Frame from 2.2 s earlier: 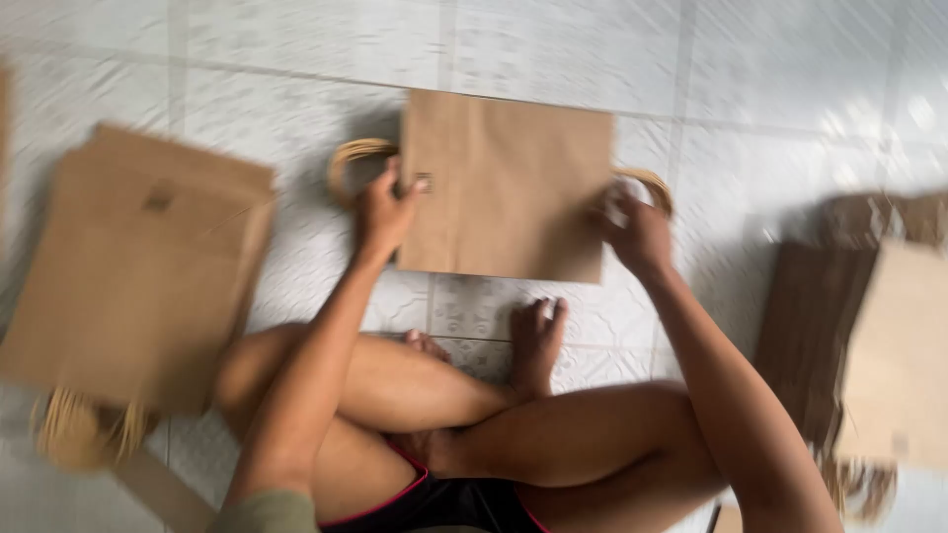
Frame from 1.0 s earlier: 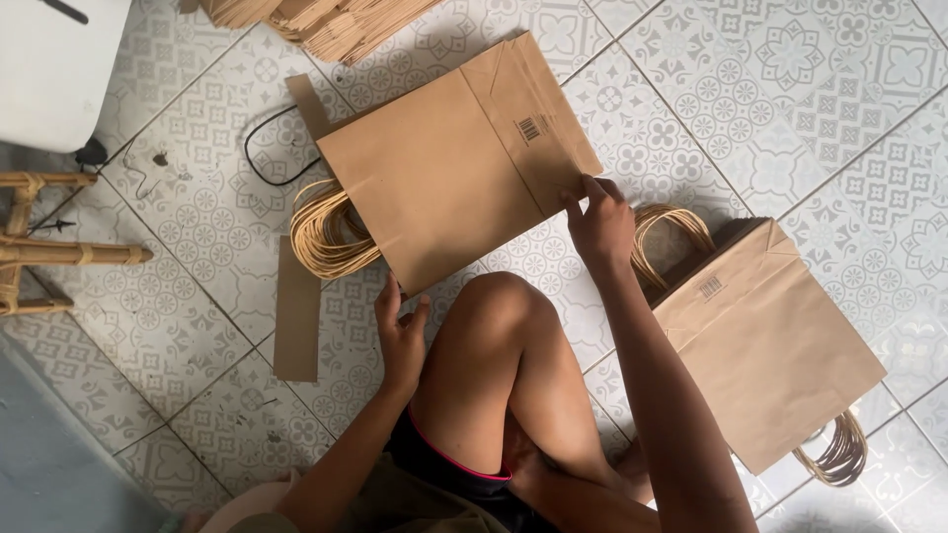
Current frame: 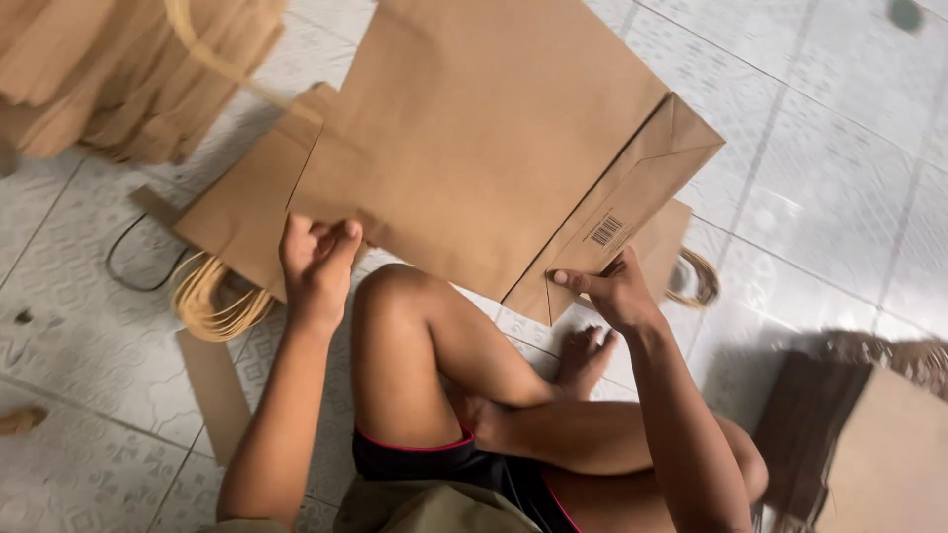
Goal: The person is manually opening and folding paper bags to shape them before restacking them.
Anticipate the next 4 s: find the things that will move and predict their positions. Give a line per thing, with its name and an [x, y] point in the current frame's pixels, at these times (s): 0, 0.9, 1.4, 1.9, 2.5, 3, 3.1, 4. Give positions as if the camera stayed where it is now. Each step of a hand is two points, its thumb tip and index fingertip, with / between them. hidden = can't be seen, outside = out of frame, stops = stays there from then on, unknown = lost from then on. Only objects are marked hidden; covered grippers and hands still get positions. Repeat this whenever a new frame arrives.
brown paper bag with handles: [489, 141] [633, 223] [621, 222] [628, 227] [621, 231] [623, 228] [621, 229] [629, 229]
left hand: [355, 238]/[327, 207] [602, 286]/[595, 217] [581, 248]/[572, 202] [577, 255]/[566, 199] [578, 253]/[566, 211] [585, 254]/[567, 216] [585, 253]/[567, 215] [564, 238]/[568, 228]
right hand: [553, 280]/[562, 250] [686, 291]/[689, 280] [671, 298]/[672, 297] [681, 296]/[680, 294] [655, 298]/[670, 292] [673, 296]/[669, 296] [676, 296]/[668, 294] [697, 299]/[703, 286]

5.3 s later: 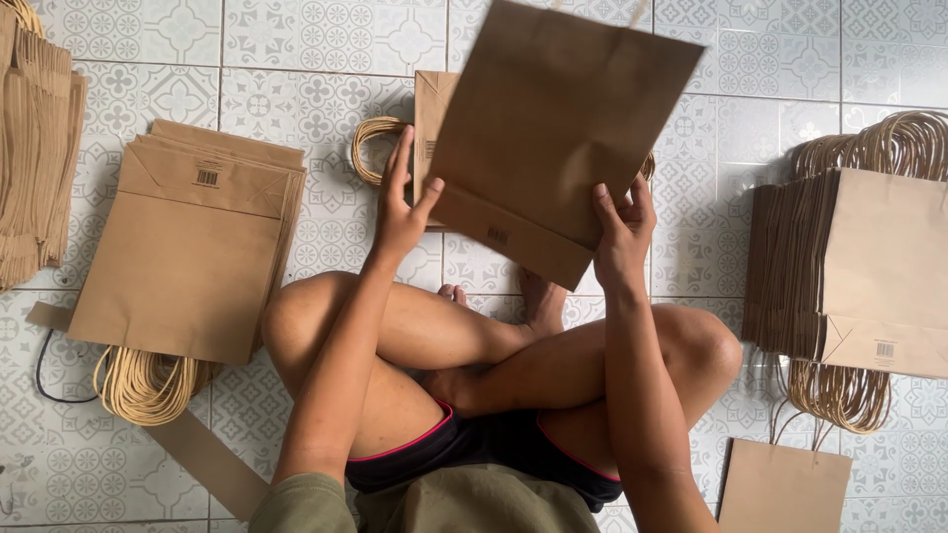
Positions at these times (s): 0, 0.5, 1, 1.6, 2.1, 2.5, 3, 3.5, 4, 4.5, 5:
brown paper bag with handles: [551, 136] [494, 114] [476, 119] [513, 104] [520, 137] [546, 146] [499, 161] [483, 131] [542, 102] [508, 128] [553, 138]
left hand: [441, 178]/[412, 128] [450, 213]/[470, 191] [423, 176]/[437, 179] [424, 142]/[414, 119] [435, 164]/[424, 125] [447, 159]/[432, 107] [465, 199]/[475, 155] [487, 258]/[484, 165] [515, 254]/[535, 184] [512, 223]/[507, 160] [482, 194]/[496, 131]
right hand: [603, 188]/[622, 159] [431, 286]/[434, 211] [594, 165]/[644, 111] [599, 185]/[619, 148] [573, 193]/[589, 176] [596, 189]/[607, 165] [527, 226]/[519, 212] [502, 345]/[500, 193] [513, 245]/[525, 193] [526, 234]/[530, 186] [578, 185]/[603, 140]

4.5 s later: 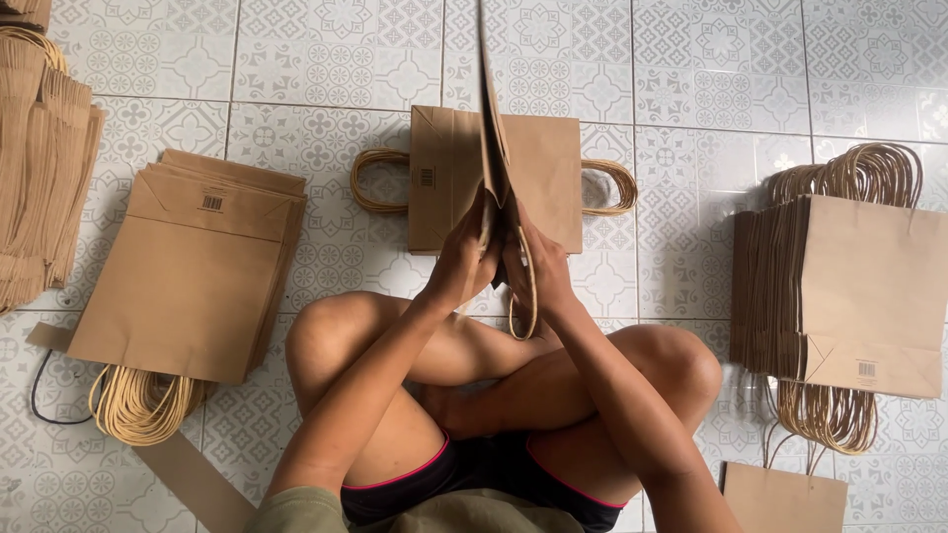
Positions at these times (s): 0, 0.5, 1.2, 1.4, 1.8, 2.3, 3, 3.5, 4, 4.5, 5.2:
brown paper bag with handles: [495, 148] [534, 155] [546, 170] [565, 172] [547, 166] [542, 148] [411, 205] [473, 150] [507, 181] [486, 163] [499, 169]
left hand: [501, 236]/[495, 176] [471, 207]/[482, 149] [456, 206]/[469, 153] [476, 195]/[491, 131] [425, 171]/[429, 93] [548, 204]/[558, 164] [364, 184]/[392, 169] [328, 115]/[397, 135] [402, 189]/[406, 151] [382, 157]/[351, 109] [414, 188]/[409, 151]
right hand: [514, 245]/[516, 199] [560, 197]/[579, 155] [614, 203]/[601, 202] [623, 200]/[621, 169] [682, 208]/[698, 157] [533, 227]/[544, 169] [538, 221]/[580, 153] [580, 200]/[584, 205] [634, 178]/[611, 178] [606, 192]/[612, 177] [593, 210]/[648, 176]

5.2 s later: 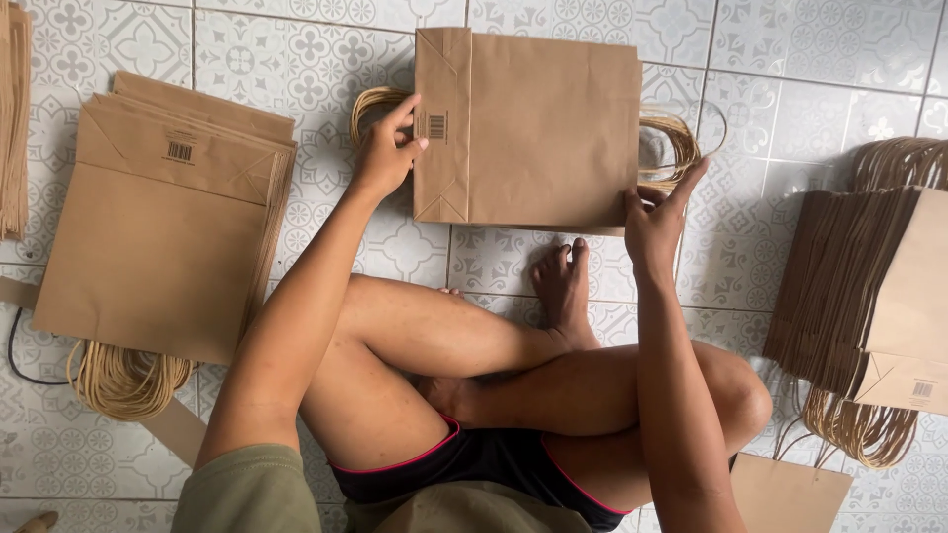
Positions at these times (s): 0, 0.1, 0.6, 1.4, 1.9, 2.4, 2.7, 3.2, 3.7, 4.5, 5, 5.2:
left hand: [420, 146]/[416, 96] [421, 151]/[418, 101] [425, 153]/[409, 112] [417, 137]/[407, 101] [399, 184]/[414, 174] [434, 182]/[427, 169] [431, 181]/[424, 170] [429, 174]/[422, 173] [421, 174]/[416, 171] [423, 177]/[419, 180] stops
right hand: [634, 197]/[711, 163] [633, 197]/[712, 159] [604, 185]/[650, 147] [551, 204]/[581, 161] [440, 236]/[446, 189] [440, 231]/[448, 194] [438, 226]/[448, 188] stops

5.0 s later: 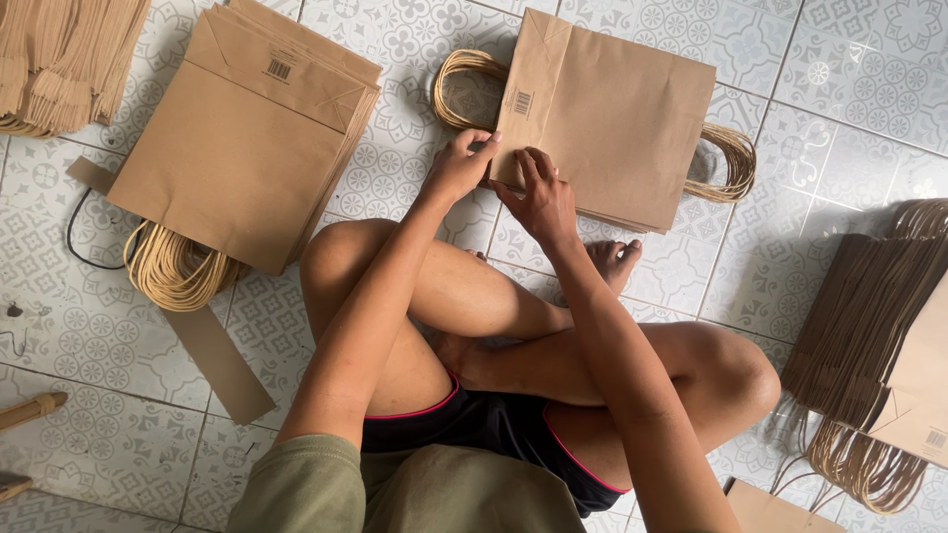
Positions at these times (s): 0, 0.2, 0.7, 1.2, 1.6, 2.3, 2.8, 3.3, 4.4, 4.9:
left hand: [503, 137]/[493, 142] [505, 134]/[494, 139] [505, 134]/[495, 139] [501, 130]/[486, 128] [506, 137]/[492, 144] [504, 129]/[490, 137] [499, 134]/[487, 145] [489, 120]/[483, 137] [497, 119]/[491, 135] [488, 118]/[481, 135]

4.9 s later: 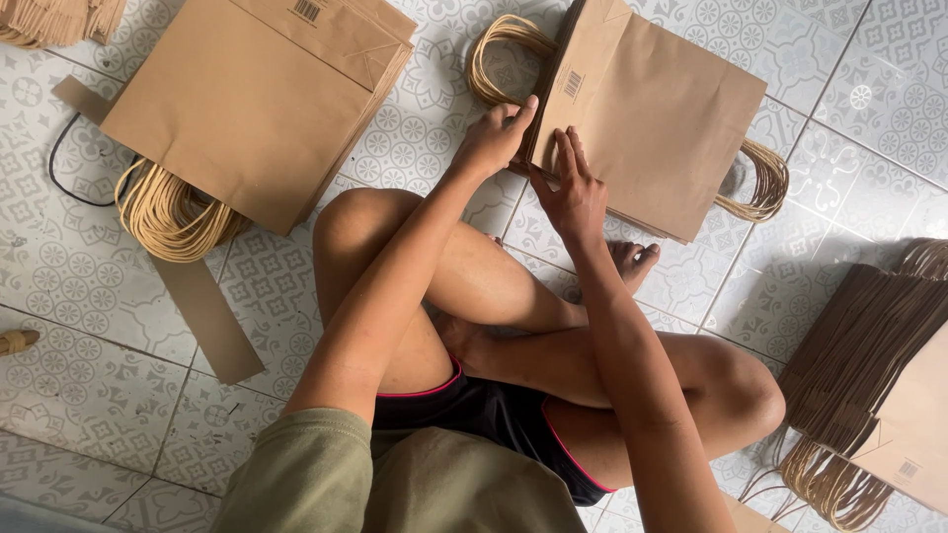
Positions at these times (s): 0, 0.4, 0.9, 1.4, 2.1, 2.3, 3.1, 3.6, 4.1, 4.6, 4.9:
brown paper bag with handles: [647, 116] [647, 115] [648, 114] [650, 116] [655, 115] [665, 115] [666, 118] [661, 124] [636, 141] stops
stack of brown paper bags: [637, 124] [637, 124] [636, 124] [638, 125] [643, 124] [646, 124] [649, 127] [654, 131] [633, 146] stops
left hand: [532, 99]/[516, 116] [527, 94]/[519, 108] [526, 100]/[517, 109] [534, 109]/[539, 117] [561, 151]/[548, 114] [584, 156]/[575, 115] [517, 147]/[514, 136] [553, 129]/[536, 107] [578, 95]/[551, 70] [567, 102]/[544, 70] [571, 102]/[545, 67]
right hand: [534, 169]/[560, 132] [534, 168]/[562, 128] [545, 163]/[571, 128] [546, 165]/[573, 127] [541, 164]/[573, 131] [548, 158]/[593, 125] [558, 166]/[585, 118] [541, 174]/[578, 126] [719, 153]/[735, 176] [725, 131]/[712, 174] [718, 136]/[709, 177]

